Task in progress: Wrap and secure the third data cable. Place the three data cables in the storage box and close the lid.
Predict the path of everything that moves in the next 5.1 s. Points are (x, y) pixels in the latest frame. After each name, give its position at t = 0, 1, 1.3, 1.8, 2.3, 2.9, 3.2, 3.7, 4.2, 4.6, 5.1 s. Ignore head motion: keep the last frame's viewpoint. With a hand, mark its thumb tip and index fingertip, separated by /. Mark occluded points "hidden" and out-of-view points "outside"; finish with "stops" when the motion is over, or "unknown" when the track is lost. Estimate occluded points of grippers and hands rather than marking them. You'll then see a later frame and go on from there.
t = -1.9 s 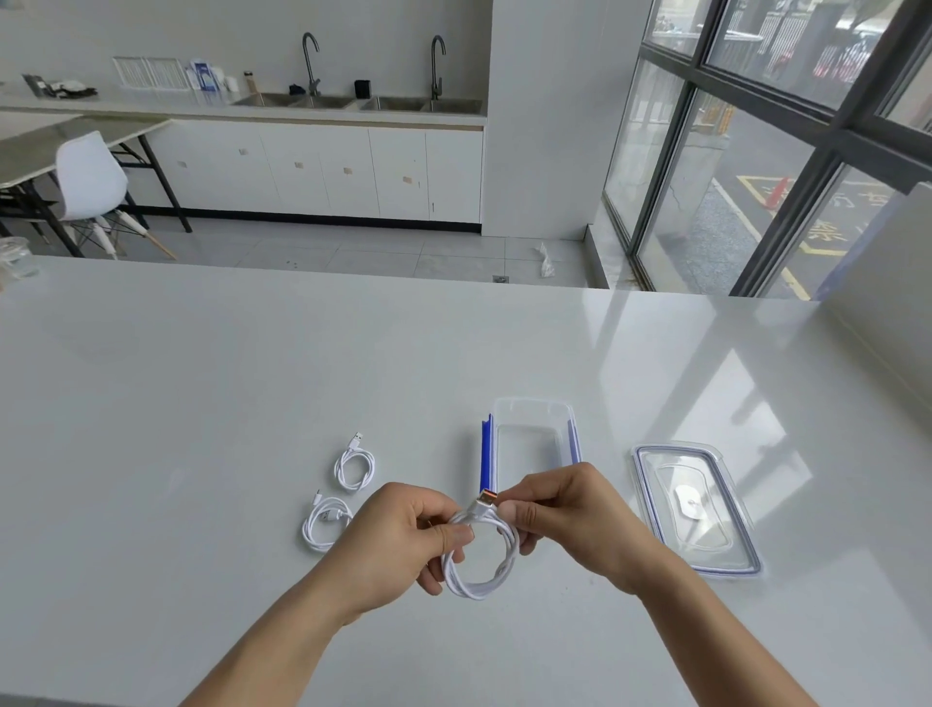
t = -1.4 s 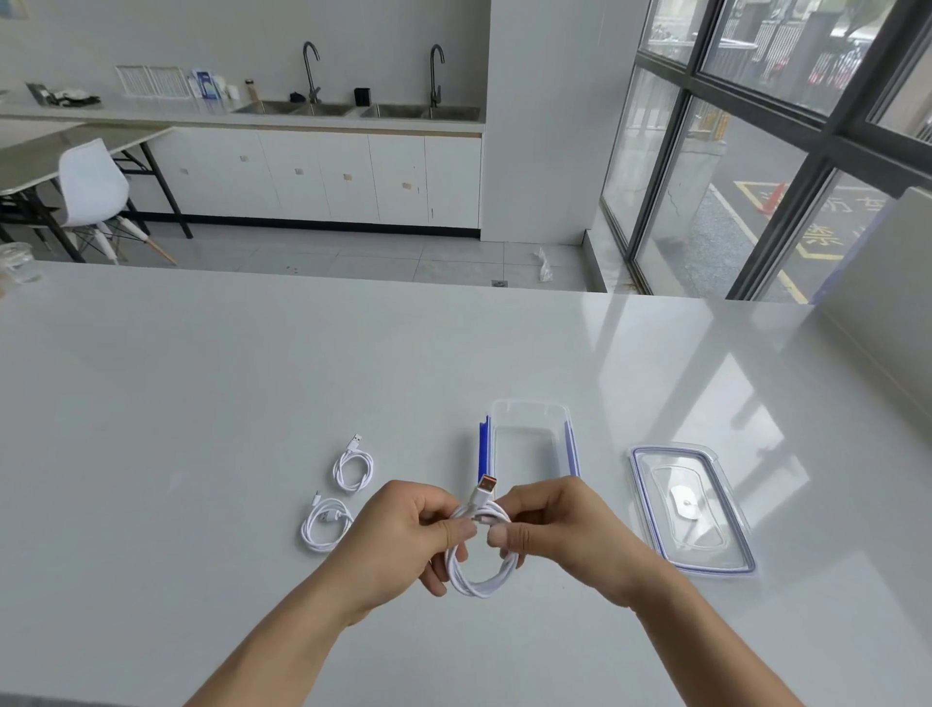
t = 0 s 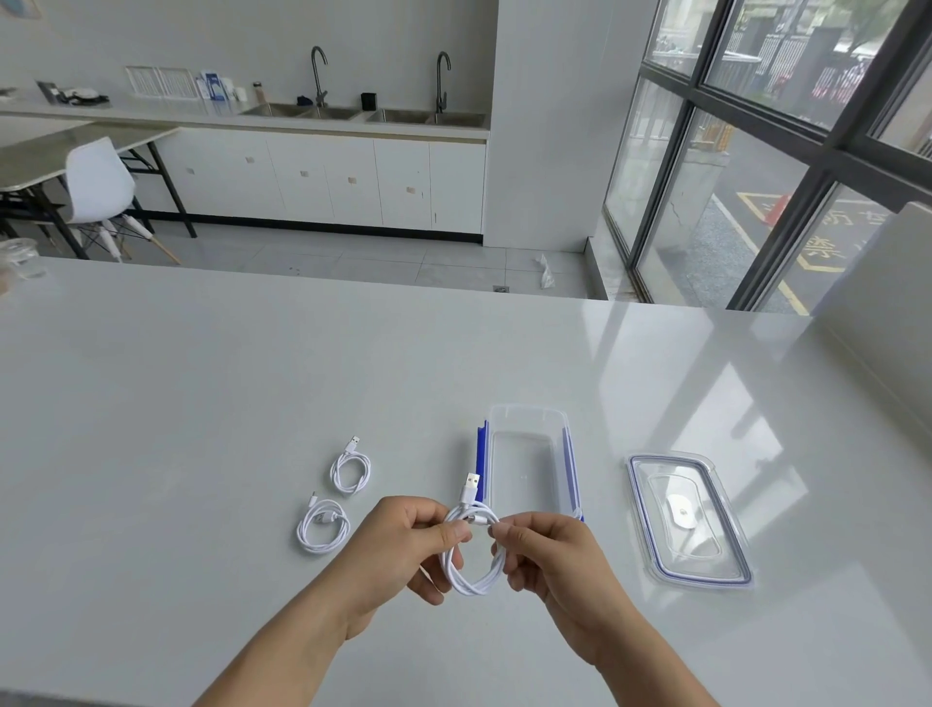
coiled white data cable: (473, 544) (458, 485) (455, 474) (453, 474) (473, 462) (545, 422) (523, 430) (512, 456) (508, 449) stops
coiled white data cable: (322, 526) (322, 526) (320, 520) (313, 525) (337, 500) (437, 449) (463, 439) (463, 442) (468, 447) (476, 445) (514, 443)
left hand: (465, 524)/(469, 543) (304, 526)/(280, 525) (303, 530)/(295, 539) (296, 540)/(299, 537) (315, 516)/(320, 513) (413, 458)/(416, 456) (437, 449)/(440, 446) (440, 451)/(442, 448) (445, 456)/(447, 452) (452, 454)/(454, 450) (488, 447)/(492, 443)
right hand: (495, 532)/(494, 554) (476, 480)/(472, 490) (472, 469)/(468, 479) (471, 467)/(467, 478) (490, 460)/(485, 467) (562, 423)/(559, 431) (543, 428)/(540, 439) (539, 448)/(536, 447) (530, 442)/(528, 443) (535, 431)/(533, 437) (528, 443)/(529, 443)

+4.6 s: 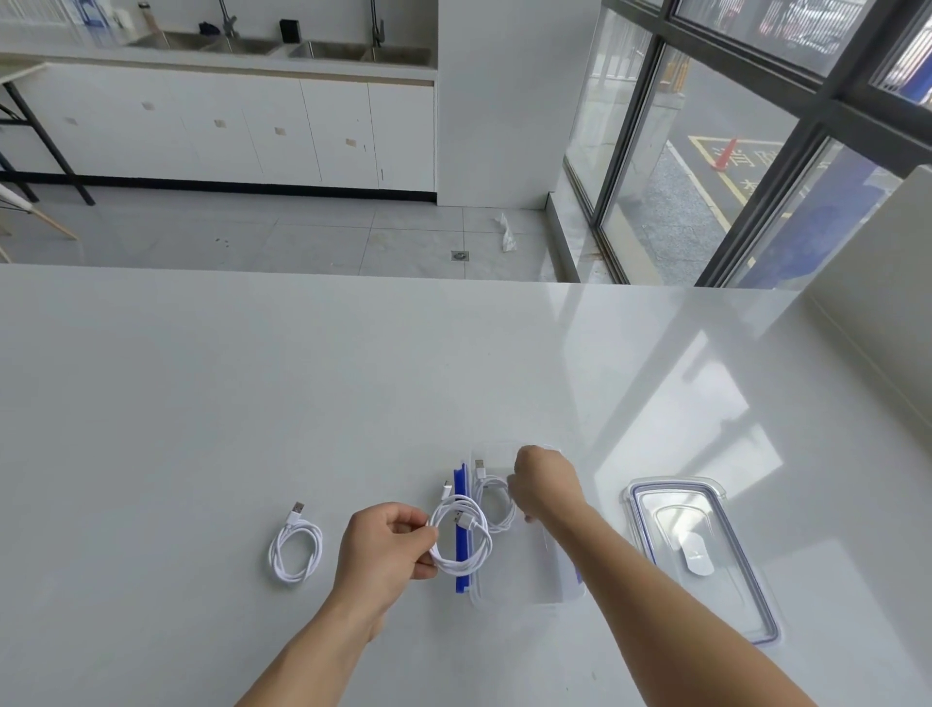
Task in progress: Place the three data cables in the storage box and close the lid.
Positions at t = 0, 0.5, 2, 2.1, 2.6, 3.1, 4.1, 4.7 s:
coiled white data cable: (460, 534) (508, 526) (505, 566) stops
coiled white data cable: (296, 548) (296, 548) (296, 548) (296, 548) (296, 548) (294, 551) (377, 546) (520, 522)
left hand: (428, 537)/(431, 532) (474, 522)/(480, 516) (395, 597)/(395, 576) (374, 621)/(376, 600) (252, 601)/(237, 578) (256, 594)/(240, 571) (263, 597)/(243, 573) (417, 551)/(404, 524)
right hand: (528, 479)/(525, 487) (526, 518)/(526, 513) (519, 541)/(531, 538) (507, 524)/(515, 518) (349, 528)/(355, 527) (305, 532)/(329, 523) (403, 523)/(410, 536) (544, 506)/(548, 506)

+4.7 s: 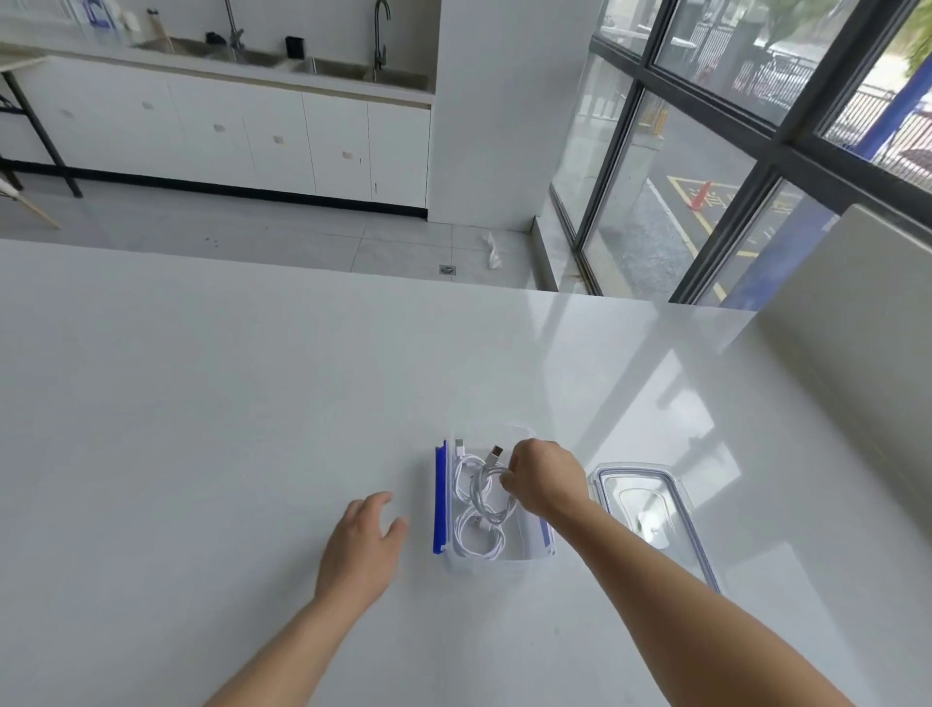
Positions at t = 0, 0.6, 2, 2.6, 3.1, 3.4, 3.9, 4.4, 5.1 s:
clear plastic lid with blue trim: (655, 528) (655, 528) (657, 531) (649, 484) (550, 447) (520, 479) (504, 485) (496, 489) (495, 493)
left hand: (398, 513)/(386, 491) (448, 511)/(450, 487) (448, 511)/(448, 482) (447, 513)/(452, 483) (447, 518)/(449, 489) (450, 517)/(450, 495) (455, 502)/(462, 490) (462, 509)/(454, 492) (466, 518)/(419, 496)
right hand: (517, 477)/(520, 478) (521, 465)/(504, 468) (619, 546)/(633, 550) (658, 527)/(671, 536) (614, 471)/(596, 477) (574, 502)/(559, 506) (559, 510)/(551, 529) (539, 506)/(544, 500) (538, 511)/(551, 506)

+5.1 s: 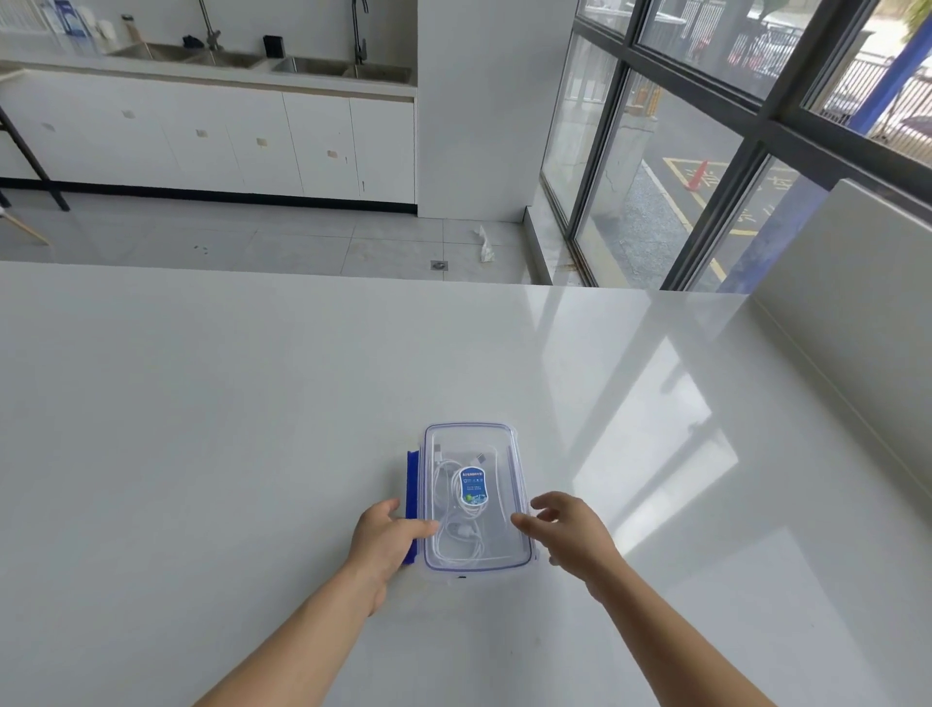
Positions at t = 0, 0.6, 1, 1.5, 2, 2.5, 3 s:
left hand: (440, 526)/(395, 503) (431, 505)/(420, 516) (440, 506)/(424, 515) (457, 486)/(431, 439) (481, 489)/(456, 437) (480, 489)/(458, 437) (481, 481)/(455, 433)

